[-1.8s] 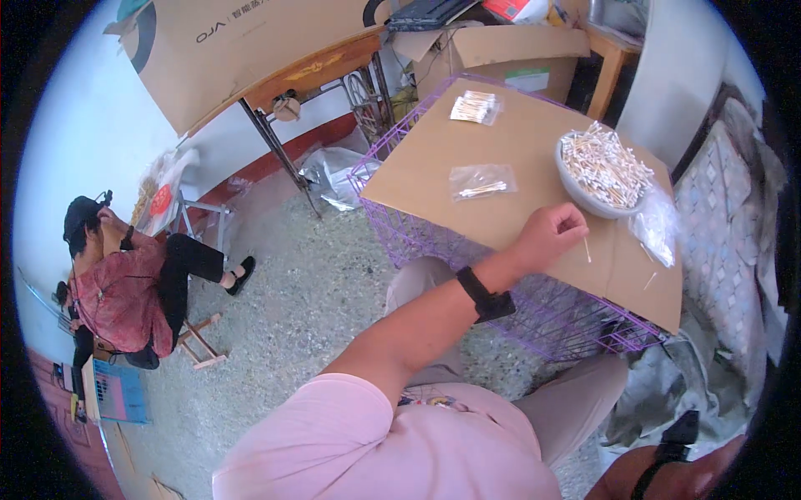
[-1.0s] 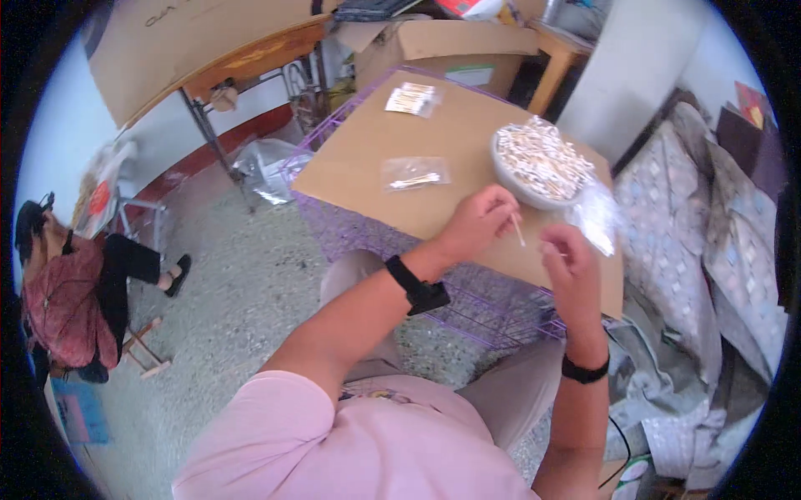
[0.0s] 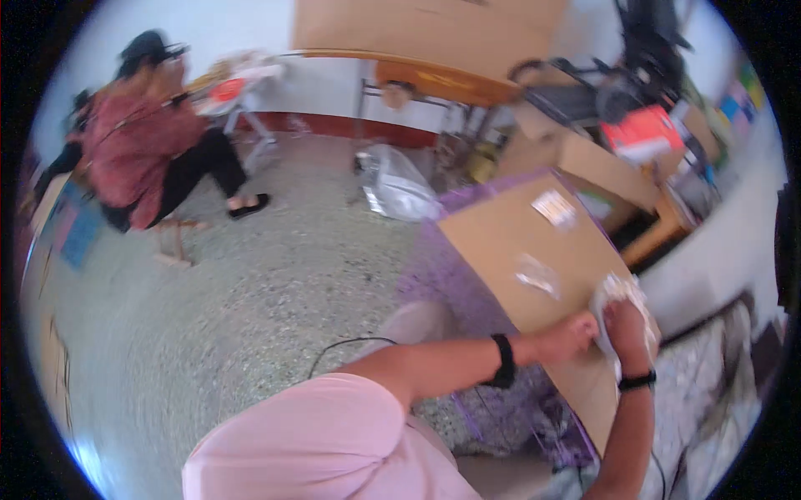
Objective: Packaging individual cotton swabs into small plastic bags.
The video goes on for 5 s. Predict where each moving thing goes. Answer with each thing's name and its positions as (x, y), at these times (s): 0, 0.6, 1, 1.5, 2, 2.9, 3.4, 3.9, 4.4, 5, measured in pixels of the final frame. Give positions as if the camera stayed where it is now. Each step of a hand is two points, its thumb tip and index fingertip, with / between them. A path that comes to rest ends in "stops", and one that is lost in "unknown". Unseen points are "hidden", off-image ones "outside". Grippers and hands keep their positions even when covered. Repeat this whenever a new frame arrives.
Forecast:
small bunch of cotton swabs: hidden (577, 321) (576, 318) (574, 322) (574, 341) (578, 333) (583, 366) (580, 339) (577, 332) (578, 330)
wooden cotton swab: hidden hidden (621, 350) (586, 348) (589, 366) (586, 359) (592, 376) (581, 362) (591, 362) (584, 352)
left hand: (594, 333)/(594, 336) (583, 327)/(586, 329) (581, 327)/(585, 325) (584, 335)/(587, 333) (577, 357)/(578, 354) (586, 349)/(587, 348) (578, 377)/(579, 367) (585, 356)/(586, 354) (585, 350)/(587, 348) (586, 346)/(590, 345)
right hand: (611, 316)/(612, 316) (615, 311)/(614, 311) (620, 351)/(619, 350) (587, 368)/(586, 368) (593, 374)/(597, 370) (584, 372)/(586, 369) (586, 376)/(586, 376) (578, 369)/(579, 366) (595, 374)/(592, 371) (578, 371)/(580, 368)

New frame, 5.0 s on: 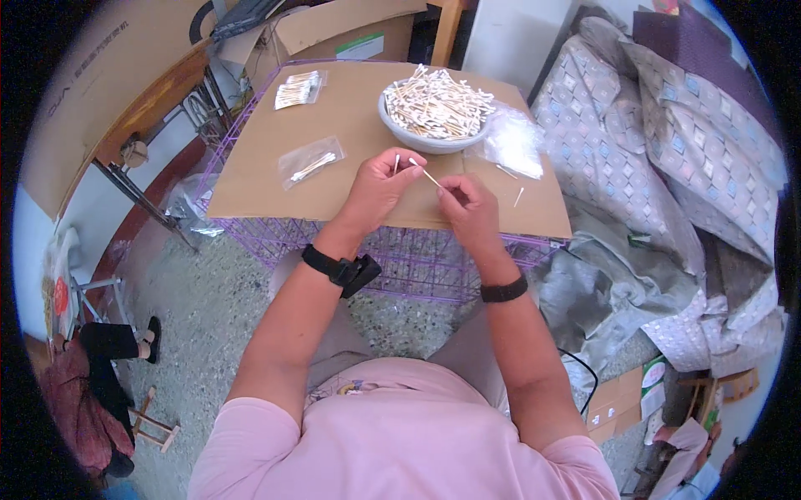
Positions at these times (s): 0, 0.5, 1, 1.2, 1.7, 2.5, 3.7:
small bunch of cotton swabs: (396, 164) (409, 170) (418, 171) (408, 167) (403, 152) (388, 152) (388, 156)
left hand: (419, 169)/(423, 164) (426, 175)/(434, 174) (426, 172)/(435, 180) (410, 153)/(427, 165) (410, 155)/(428, 154) (403, 151)/(418, 147) (414, 160)/(416, 154)

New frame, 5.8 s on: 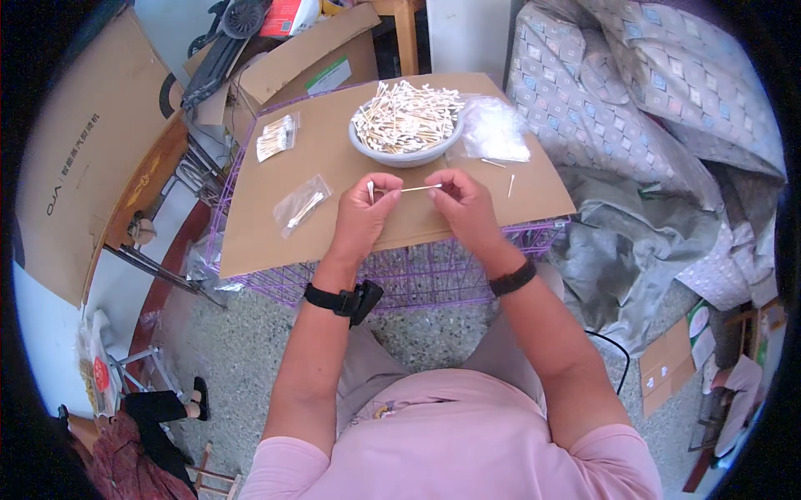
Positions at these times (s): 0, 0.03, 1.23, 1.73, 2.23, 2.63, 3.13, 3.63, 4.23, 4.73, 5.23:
small bunch of cotton swabs: (370, 192) (371, 193) (399, 199) (374, 191) (381, 194) (401, 198) (381, 191) (386, 191) (374, 188) (364, 177) (420, 181)
left hand: (399, 192)/(399, 184) (399, 192)/(399, 184) (418, 204)/(415, 201) (399, 188)/(399, 187) (403, 190)/(403, 189) (421, 205)/(417, 202) (406, 190)/(408, 186) (411, 194)/(409, 190) (398, 187)/(398, 186) (378, 177)/(390, 175) (409, 177)/(420, 173)
right hand: (432, 194)/(432, 184) (432, 194)/(432, 184) (433, 192)/(436, 191) (421, 202)/(427, 197) (431, 194)/(434, 190) (427, 195)/(429, 189) (420, 202)/(422, 198) (436, 188)/(438, 179) (430, 193)/(431, 188) stops

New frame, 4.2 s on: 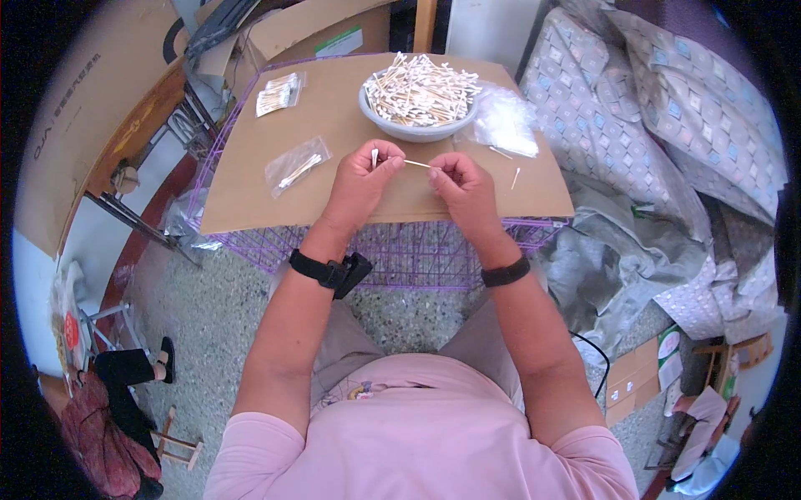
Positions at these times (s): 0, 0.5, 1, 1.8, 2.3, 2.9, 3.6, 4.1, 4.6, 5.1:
small bunch of cotton swabs: (374, 159) (365, 145) (425, 158) (415, 155) (410, 153) (392, 147) (387, 160) (401, 165) (410, 169) (391, 164)
wooden cotton swab: (418, 164) (414, 166) (436, 167) (415, 180) hidden hidden hidden hidden hidden hidden
wooden cotton swab: hidden hidden hidden hidden (386, 101) (447, 130) (424, 163) (440, 165) (446, 164) (424, 171)
left hand: (400, 161)/(400, 160) (381, 148)/(393, 148) (415, 152)/(425, 150) (436, 182)/(432, 199) (417, 157)/(434, 160) (405, 150)/(422, 153) (415, 160)/(420, 156) (420, 167)/(422, 167) (430, 183)/(424, 179) (417, 166)/(420, 163)
right hand: (431, 172)/(433, 167) (437, 168)/(437, 168) (438, 168)/(439, 169) (432, 174)/(434, 167) (389, 103)/(384, 97) (448, 122)/(451, 121) (437, 173)/(438, 172) (450, 167)/(452, 163) (441, 170)/(441, 171) (430, 181)/(432, 177)

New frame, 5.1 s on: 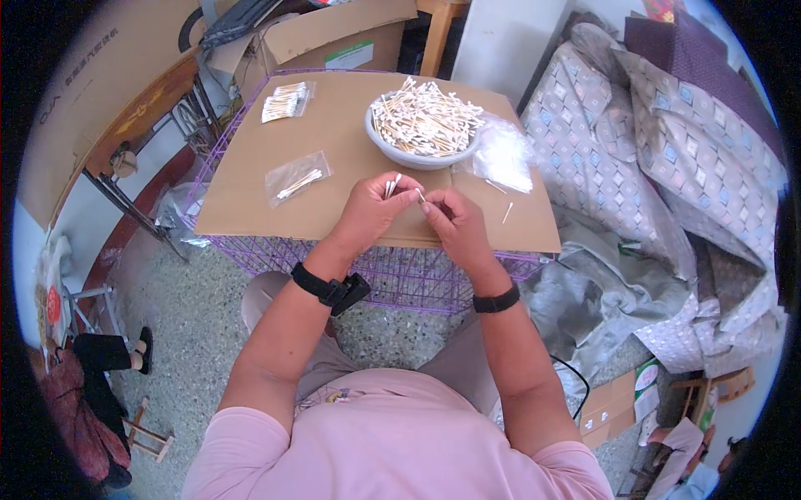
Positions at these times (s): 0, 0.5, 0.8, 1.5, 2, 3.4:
wooden cotton swab: (422, 197) (428, 191) (437, 194) (421, 189) (439, 197) (423, 190)
right hand: (426, 208)/(429, 204) (442, 198)/(443, 197) (446, 198)/(447, 195) (437, 201)/(439, 196) (446, 198)/(448, 193) (439, 200)/(440, 197)

